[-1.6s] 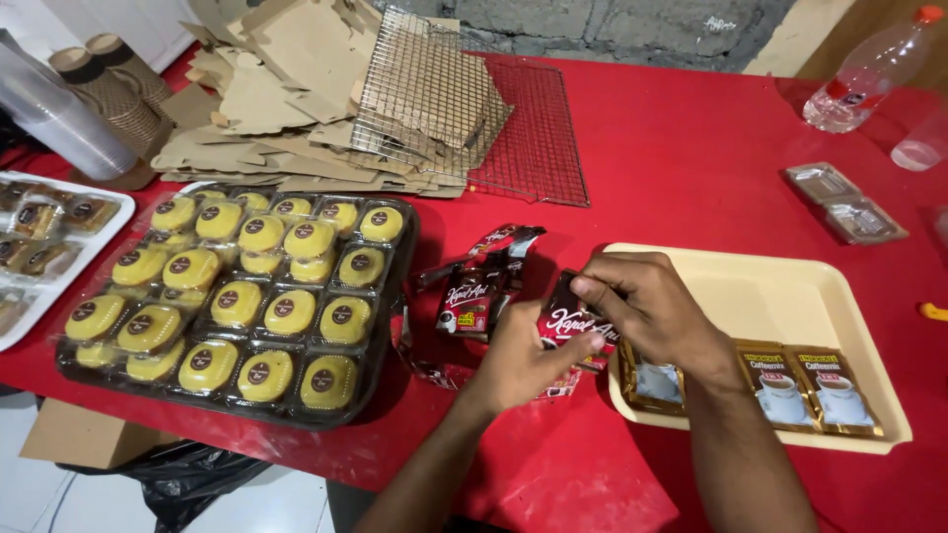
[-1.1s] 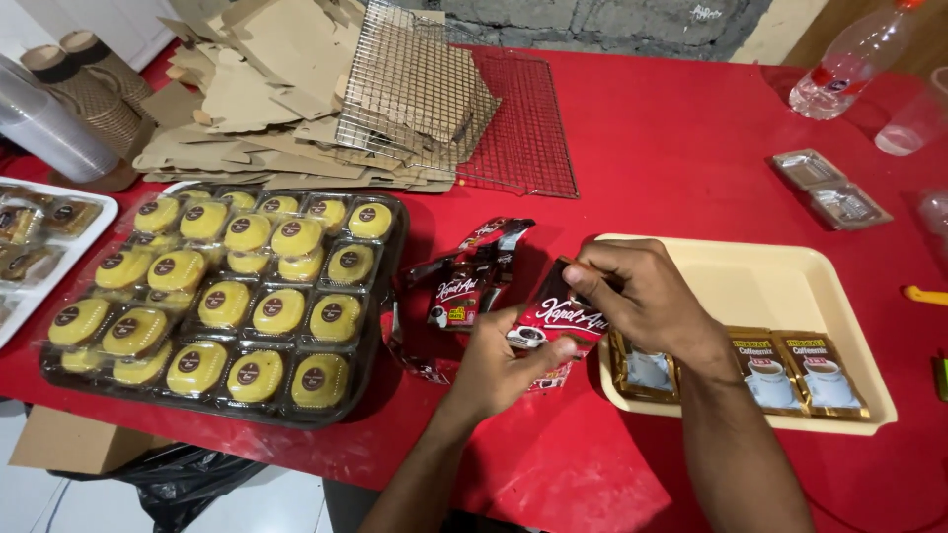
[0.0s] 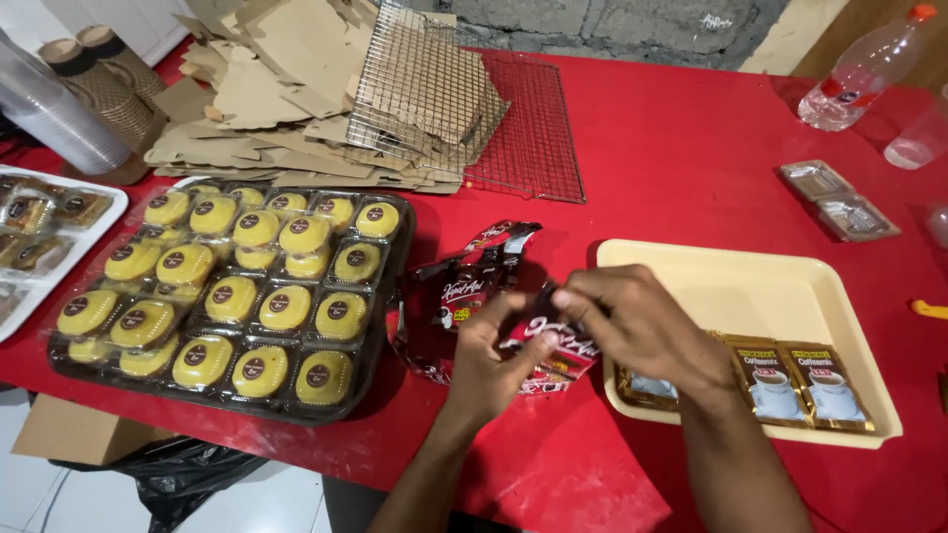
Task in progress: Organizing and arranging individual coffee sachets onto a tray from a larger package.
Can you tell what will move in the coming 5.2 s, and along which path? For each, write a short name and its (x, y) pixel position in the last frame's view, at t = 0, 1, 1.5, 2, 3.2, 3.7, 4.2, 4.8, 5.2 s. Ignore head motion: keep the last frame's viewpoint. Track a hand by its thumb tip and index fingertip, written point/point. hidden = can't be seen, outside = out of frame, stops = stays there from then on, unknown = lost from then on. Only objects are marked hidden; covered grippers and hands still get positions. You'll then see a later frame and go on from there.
red and black Kapal Api coffee sachet: (554, 339) (563, 374) (567, 385) (496, 287) (498, 313) (494, 315) stops
left hand: (556, 343)/(550, 314) (583, 388)/(541, 400) (590, 400)/(536, 415) (521, 285)/(518, 279) (470, 278)/(516, 258) (471, 280)/(506, 253) (474, 290)/(493, 265) (471, 297)/(478, 270) (470, 304)/(468, 274)
right hand: (559, 295)/(579, 324) (543, 348)/(570, 330) (534, 337)/(585, 352) (530, 306)/(540, 290) (499, 338)/(487, 259) (494, 344)/(476, 262) (501, 348)/(482, 268) (494, 348)/(477, 270) (484, 347)/(471, 268)

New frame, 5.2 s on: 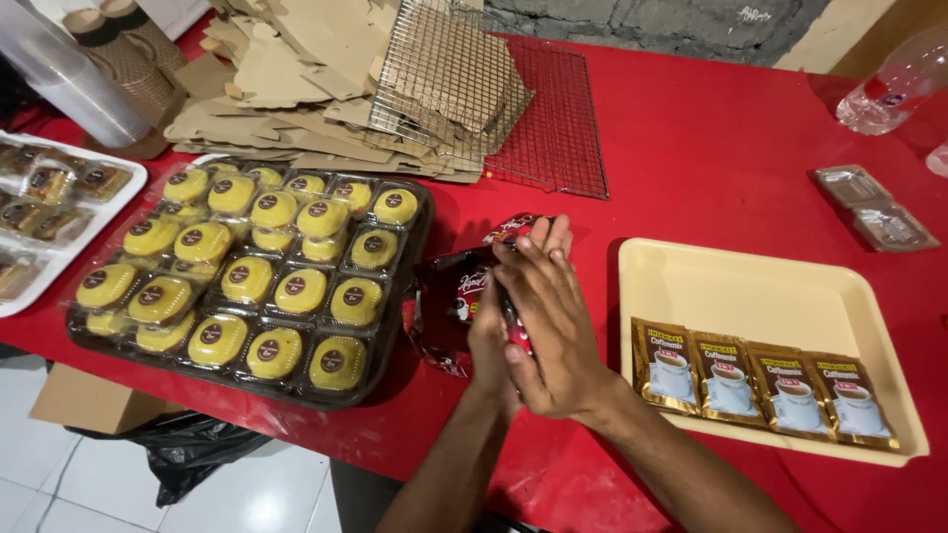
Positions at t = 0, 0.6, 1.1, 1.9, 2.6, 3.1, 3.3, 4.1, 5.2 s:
red and black Kapal Api coffee sachet: (512, 320) (545, 328) (589, 293) (661, 285) (659, 287) (657, 290) (653, 290) (658, 259) (658, 259)
red and black Kapal Api coffee sachet: hidden hidden hidden hidden hidden hidden hidden (519, 372) (599, 324)
strip of Kapal Api coffee sachets: (456, 296) (456, 296) (456, 296) (456, 296) (456, 296) (456, 296) (456, 296) (470, 305) (519, 196)
left hand: (486, 300)/(485, 269) (491, 262)/(561, 234) (566, 327)/(552, 288) (604, 458)/(602, 461) (602, 456)/(601, 460) (602, 458)/(600, 460) (601, 459)/(600, 461) (482, 361)/(477, 361) (587, 299)/(575, 306)
right hand: (506, 350)/(495, 267) (582, 287)/(570, 254) (628, 254)/(622, 259) (679, 249)/(679, 257) (667, 272)/(675, 272) (661, 281)/(666, 253) (653, 283)/(651, 256) (524, 367)/(514, 356) (593, 300)/(572, 308)

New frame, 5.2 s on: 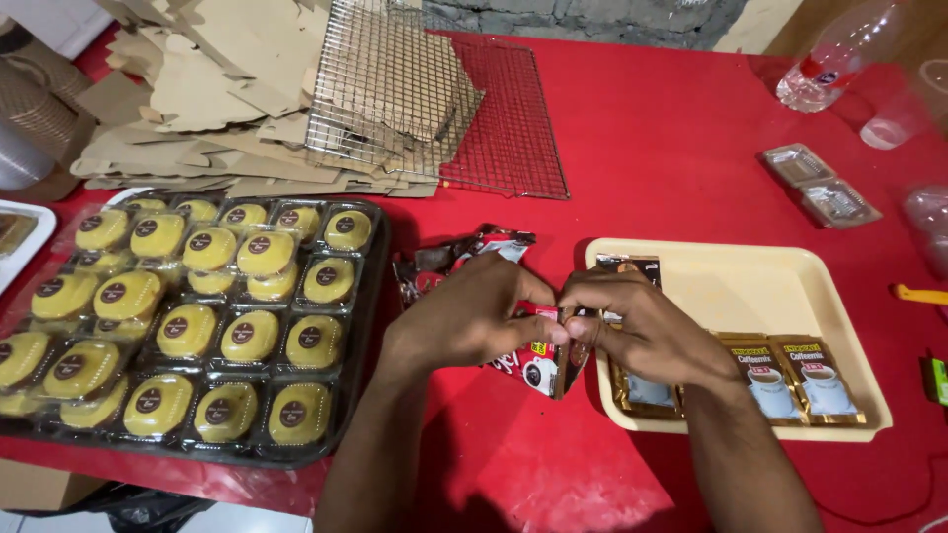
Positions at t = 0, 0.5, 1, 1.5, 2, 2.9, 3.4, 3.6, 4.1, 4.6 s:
red and black Kapal Api coffee sachet: (579, 349) (577, 349) (582, 352) (585, 352) (587, 353) (591, 350) (593, 328) stops
strip of Kapal Api coffee sachets: (481, 289) (481, 287) (478, 281) (478, 281) (477, 279) (474, 270) (466, 269) stops
left hand: (565, 330)/(553, 334) (579, 332)/(507, 341) (586, 325)/(509, 331) (589, 322)/(514, 332) (591, 325)/(520, 333) (591, 305)/(549, 327) (567, 307)/(545, 318) (577, 321)/(550, 320) (565, 360)/(553, 327) (566, 351)/(524, 340)
right hand: (570, 324)/(550, 334) (575, 320)/(556, 336) (579, 315)/(563, 329) (580, 311)/(570, 331) (584, 311)/(576, 329) (587, 296)/(582, 320) (576, 351)/(556, 302) (579, 358)/(562, 323) (583, 357)/(568, 318) (586, 346)/(561, 334)

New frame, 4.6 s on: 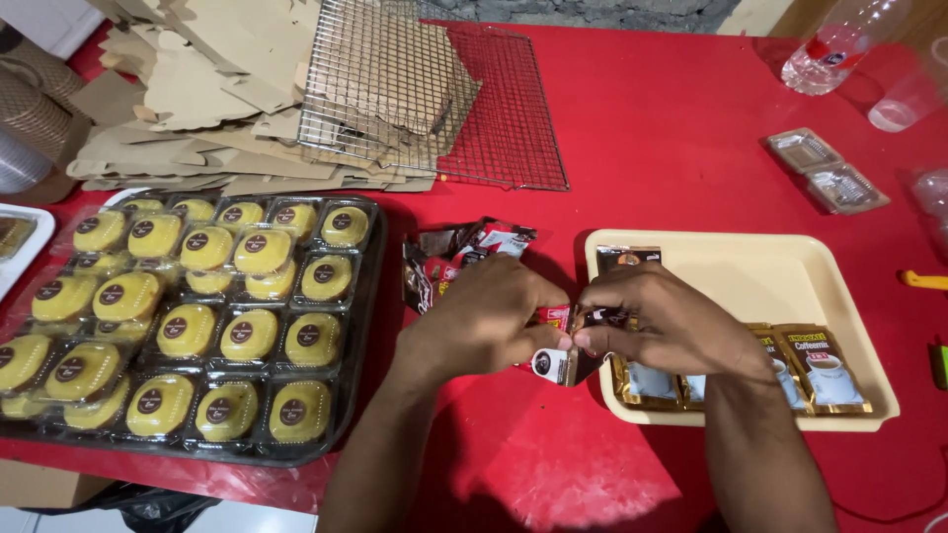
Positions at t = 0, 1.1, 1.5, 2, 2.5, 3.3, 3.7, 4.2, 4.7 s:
red and black Kapal Api coffee sachet: (598, 324) (595, 330) (604, 315) (593, 315) (588, 330) (609, 306) (650, 262) (605, 321) (558, 350)
strip of Kapal Api coffee sachets: (462, 264) (456, 260) (455, 261) (451, 258) (455, 266) (454, 261) (446, 259) (455, 327) (455, 327)
left hand: (565, 346)/(522, 336) (558, 372)/(543, 331) (569, 351)/(506, 325) (561, 349)/(492, 323) (552, 363)/(532, 336) (542, 329)/(520, 335) (531, 326)/(529, 304) (570, 358)/(550, 262) (547, 358)/(534, 324)
right hand: (585, 340)/(560, 328) (562, 358)/(563, 340) (563, 345)/(583, 333) (549, 342)/(576, 333) (563, 361)/(566, 336) (572, 338)/(603, 326) (616, 274)/(629, 258) (593, 268)/(606, 260) (568, 333)/(582, 335)

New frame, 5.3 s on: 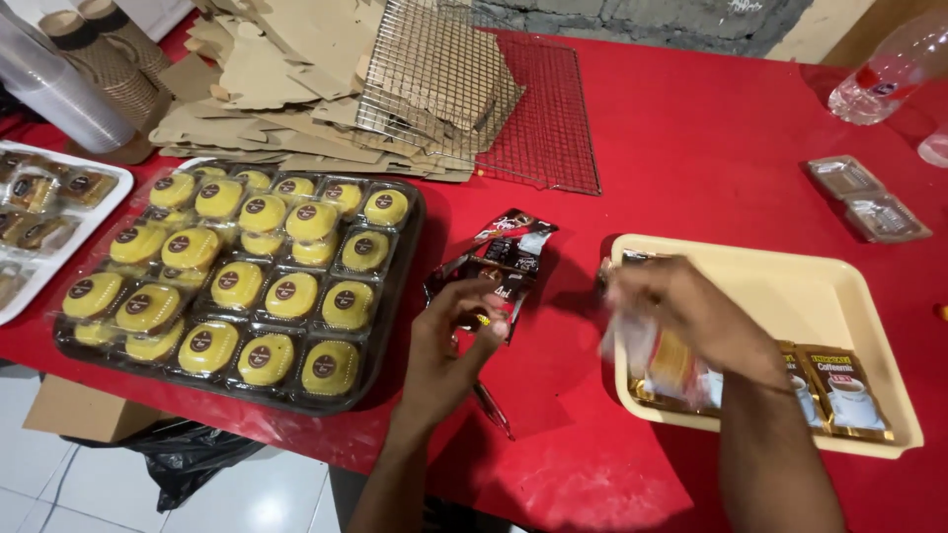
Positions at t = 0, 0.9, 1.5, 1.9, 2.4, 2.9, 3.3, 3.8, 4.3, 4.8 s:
red and black Kapal Api coffee sachet: (649, 343) (643, 263) (662, 325) (694, 289) (667, 291) (654, 267) (637, 268) (602, 316) (617, 336) (621, 394)
left hand: (507, 326)/(498, 286) (517, 325)/(517, 318) (589, 199)/(609, 214) (594, 178)/(600, 193) (425, 413)/(450, 357) (536, 351)/(509, 278) (543, 320)/(545, 304) (548, 254)/(610, 299) (567, 288)/(628, 348) (552, 282)/(614, 324)
right hand: (619, 302)/(616, 318) (637, 259)/(649, 274) (663, 266)/(682, 292) (681, 236)/(691, 265) (710, 241)/(706, 261) (661, 278)/(691, 304) (662, 273)/(654, 276) (661, 321)/(639, 338) (640, 314)/(654, 338) (631, 324)/(598, 329)

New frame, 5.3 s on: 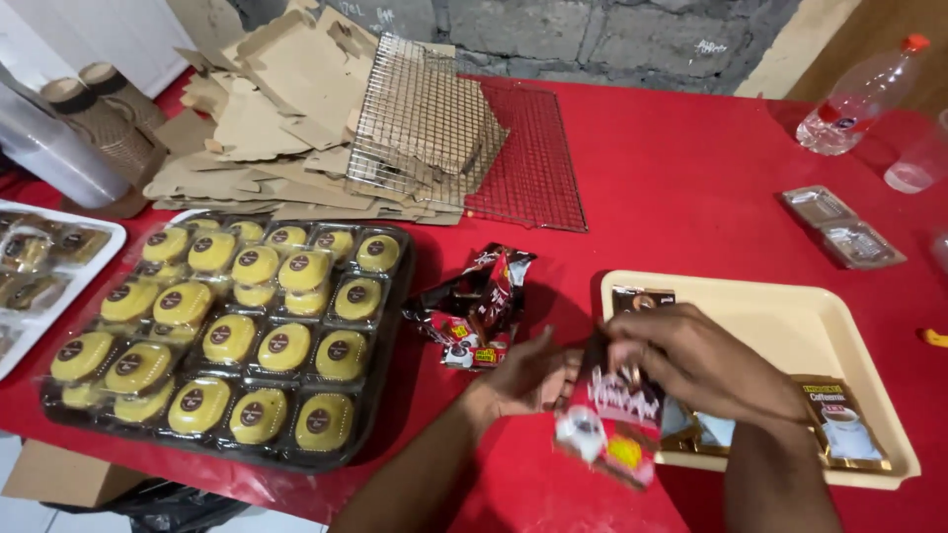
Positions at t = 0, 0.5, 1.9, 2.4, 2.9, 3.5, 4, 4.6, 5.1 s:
red and black Kapal Api coffee sachet: (615, 407) (575, 390) (585, 349) (588, 348) (594, 349) (642, 443) (664, 426) (619, 329) (613, 374)
left hand: (548, 321)/(601, 365) (535, 335)/(588, 366) (574, 375)/(576, 370) (574, 376)/(584, 368) (580, 398)/(576, 395) (586, 384)/(613, 381) (584, 383)/(615, 380) (586, 369)/(613, 376) (584, 366)/(613, 373)
right hand: (623, 346)/(589, 345) (578, 351)/(578, 372) (578, 318)/(590, 329) (578, 316)/(602, 335) (593, 316)/(602, 337) (637, 388)/(643, 401) (642, 355)/(666, 374) (617, 351)/(650, 363) (625, 372)/(647, 395)

